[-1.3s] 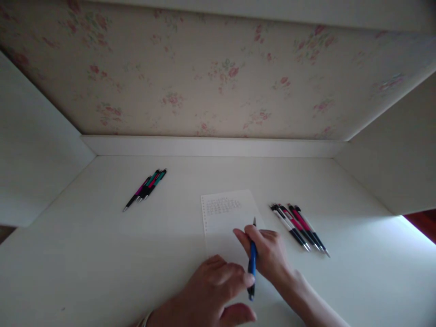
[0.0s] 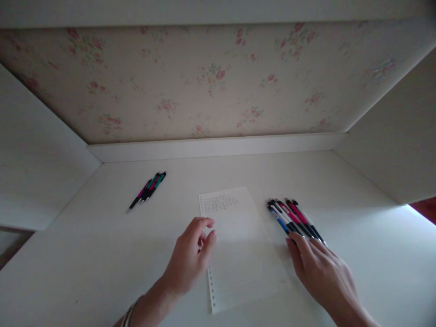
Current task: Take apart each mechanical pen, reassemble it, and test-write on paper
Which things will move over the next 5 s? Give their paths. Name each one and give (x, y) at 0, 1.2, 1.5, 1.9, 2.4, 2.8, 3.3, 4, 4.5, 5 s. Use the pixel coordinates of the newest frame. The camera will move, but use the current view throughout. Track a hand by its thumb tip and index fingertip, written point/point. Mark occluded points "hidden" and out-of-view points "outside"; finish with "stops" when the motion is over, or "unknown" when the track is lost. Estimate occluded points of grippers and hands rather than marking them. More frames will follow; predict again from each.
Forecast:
purple pen body: (139, 195) (132, 183) (185, 209) (216, 221) (214, 223) (214, 224) (212, 226) (208, 238) (206, 235) (205, 236)
left hand: (214, 233)/(214, 228) (135, 184)/(136, 194) (184, 212)/(183, 221) (219, 225)/(223, 232) (217, 226)/(219, 223) (217, 226)/(221, 225) (218, 229)/(219, 226) (229, 238)/(233, 243) (225, 233)/(228, 250) (223, 233)/(229, 237)
right hand: (287, 243)/(289, 236) (281, 246)/(275, 243) (247, 247)/(240, 243) (233, 234)/(225, 234) (234, 231)/(227, 238) (233, 234)/(227, 242) (234, 234)/(234, 248) (236, 245)/(236, 257) (233, 248)/(235, 246) (233, 243)/(232, 233)

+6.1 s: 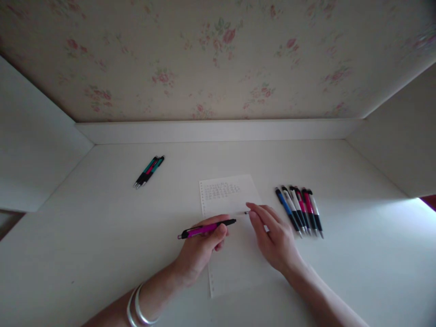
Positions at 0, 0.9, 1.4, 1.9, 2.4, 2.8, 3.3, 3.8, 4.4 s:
purple pen body: (204, 230) (235, 246) (234, 242) stops
black rubber pen grip: hidden hidden hidden hidden hidden (265, 205) (240, 211) stops
left hand: (226, 225)/(229, 217) (246, 252)/(242, 258) (241, 243)/(243, 262) (240, 240)/(243, 261) (241, 242)/(242, 261) (241, 244)/(244, 255) (238, 240)/(238, 256) (240, 241)/(239, 265) (237, 237)/(240, 259)
right hand: (252, 216)/(244, 206) (241, 228)/(238, 232) (242, 225)/(239, 211) (243, 230)/(240, 206) (239, 231)/(239, 211) (266, 204)/(268, 200) (246, 215)/(243, 214) (240, 225)/(234, 235) (245, 226)/(243, 204)

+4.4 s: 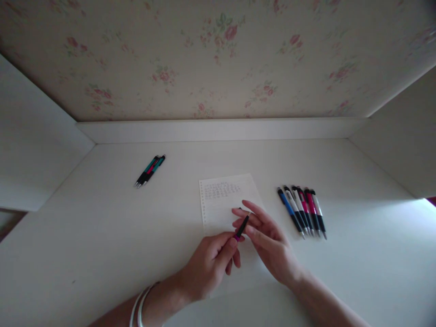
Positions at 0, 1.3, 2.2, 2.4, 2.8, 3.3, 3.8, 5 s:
purple pen body: (236, 241) (236, 241) (236, 241) (236, 240) (236, 243) (233, 241) (230, 236) (223, 258)
black tapered pen front section: (243, 227) (243, 227) (244, 226) (244, 225) (252, 217) (262, 206) (238, 214) (236, 210)
thin ink refill: hidden hidden hidden hidden (242, 234) (242, 227) (238, 220) (231, 220)
left hand: (239, 238)/(241, 260) (239, 238)/(240, 264) (239, 238)/(239, 265) (240, 240)/(240, 264) (240, 243)/(248, 234) (237, 240)/(244, 237) (235, 235)/(239, 232) (231, 231)/(234, 234)
right hand: (247, 227)/(244, 204) (246, 226)/(243, 207) (245, 231)/(247, 210) (246, 226)/(246, 205) (254, 219)/(257, 202) (263, 208)/(266, 200) (242, 218)/(236, 215) (241, 223)/(233, 217)

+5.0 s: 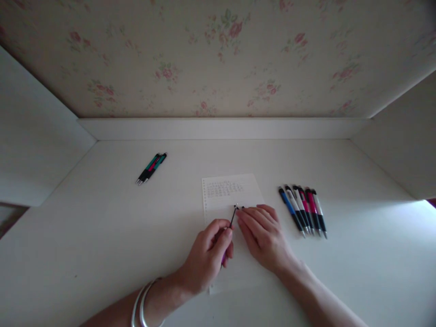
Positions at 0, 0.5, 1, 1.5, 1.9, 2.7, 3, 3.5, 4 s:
purple pen body: (224, 255) (225, 257) (227, 240) (241, 248) (230, 236) (239, 221) (229, 227) (219, 213) (217, 214)
thin ink refill: (232, 218) (234, 217) (246, 217) (241, 206) (231, 211) stops
left hand: (232, 228)/(235, 232) (233, 229)/(236, 230) (239, 234)/(243, 237) (248, 252)/(248, 248) (239, 236)/(243, 232) (236, 238)/(227, 212) (229, 235)/(235, 228) (217, 229)/(230, 219) (213, 231)/(227, 222)
right hand: (242, 221)/(234, 215) (238, 224)/(230, 219) (249, 220)/(239, 212) (242, 213)/(246, 206) (239, 212)/(236, 215) (246, 212)/(245, 215) (243, 214)/(236, 216) (235, 225)/(231, 224) (236, 223)/(229, 219)

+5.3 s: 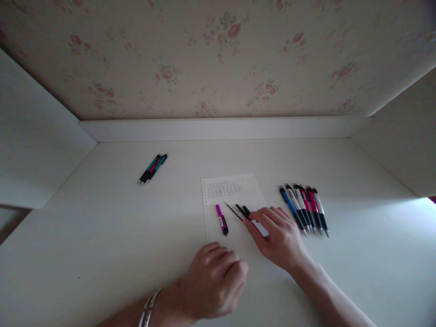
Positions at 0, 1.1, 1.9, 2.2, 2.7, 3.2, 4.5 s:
purple pen body: (221, 219) (219, 209) (216, 214) (216, 213) (216, 212) (216, 212) (226, 218)
thin ink refill: (234, 212) (232, 215) (232, 217) (244, 203) (261, 209) (253, 212) (262, 206)
left hand: (240, 268)/(241, 272) (222, 229)/(233, 220) (231, 235)/(236, 236) (229, 230)/(232, 230) (229, 226)/(232, 226) (228, 227)/(231, 224) (222, 222)/(229, 216)
right hand: (249, 219)/(249, 222) (244, 223)/(244, 231) (253, 228)/(243, 232) (248, 213)/(244, 219) (243, 214)/(240, 218) (239, 219)/(236, 221) (253, 208)/(250, 207)

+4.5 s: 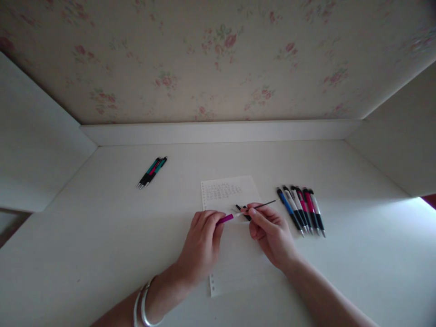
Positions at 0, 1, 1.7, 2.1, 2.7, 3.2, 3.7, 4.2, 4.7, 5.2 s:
purple pen body: (225, 219) (228, 221) (229, 222) (231, 224) (230, 232) (229, 233) (221, 235) (225, 239) (226, 240) (228, 242)
black tapered pen front section: (240, 210) (240, 210) (240, 210) (240, 210) (240, 210) (240, 210) (240, 210) (243, 212) (256, 203) (250, 203)
thin ink refill: (259, 207) (257, 209) (250, 213) (253, 213) (241, 225) (235, 224) (228, 218) (233, 221) (235, 222) (238, 226)
left hand: (221, 224)/(227, 217) (223, 228)/(229, 220) (224, 229)/(231, 222) (225, 231)/(232, 223) (231, 237)/(238, 226) (227, 239)/(238, 231) (225, 223)/(226, 241) (230, 228)/(234, 236) (233, 228)/(233, 240) (236, 232)/(236, 245)
right hand: (250, 209)/(248, 208) (245, 212)/(244, 213) (251, 213)/(236, 208) (246, 217)/(241, 220) (237, 229)/(233, 235) (242, 235)/(233, 236) (253, 208)/(249, 204) (245, 215)/(239, 209) (260, 203)/(254, 206) (257, 203)/(250, 206)

